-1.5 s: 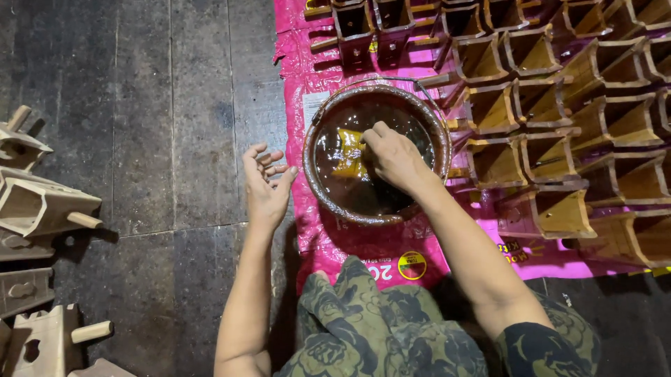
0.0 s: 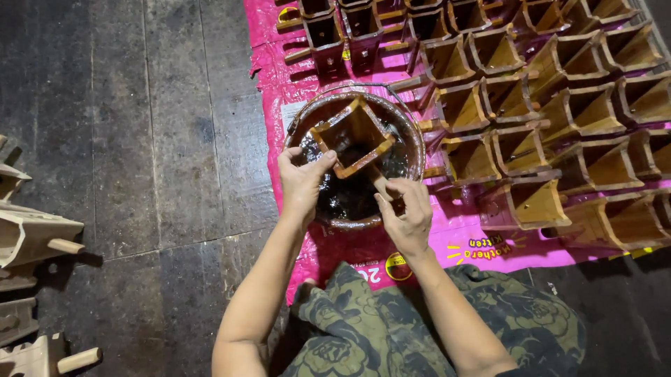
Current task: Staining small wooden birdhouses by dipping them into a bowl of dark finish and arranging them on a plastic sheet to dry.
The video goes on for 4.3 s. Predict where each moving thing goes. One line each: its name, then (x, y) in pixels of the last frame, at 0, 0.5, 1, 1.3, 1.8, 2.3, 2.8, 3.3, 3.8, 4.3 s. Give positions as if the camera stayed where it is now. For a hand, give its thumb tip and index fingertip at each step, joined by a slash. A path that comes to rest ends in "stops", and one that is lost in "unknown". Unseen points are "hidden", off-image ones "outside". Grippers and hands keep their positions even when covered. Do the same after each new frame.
small wooden birdhouse: (352, 138) (368, 157) (368, 151) (367, 134) (371, 146) (382, 120) (370, 141) (371, 148) (364, 161) (362, 148)
left hand: (335, 151)/(302, 147) (353, 168)/(320, 159) (349, 170)/(312, 158) (348, 168)/(305, 157) (355, 178)/(315, 170) (339, 187)/(295, 181) (324, 185)/(310, 176) (337, 200)/(306, 181) (346, 190)/(313, 169) (336, 198)/(311, 175)
right hand: (378, 193)/(388, 184) (407, 183)/(412, 179) (406, 155)/(419, 142) (404, 137)/(421, 117) (402, 145)/(409, 125) (418, 153)/(462, 124) (402, 163)/(428, 150) (405, 185)/(434, 168) (396, 159)/(414, 149) (403, 171)/(417, 155)

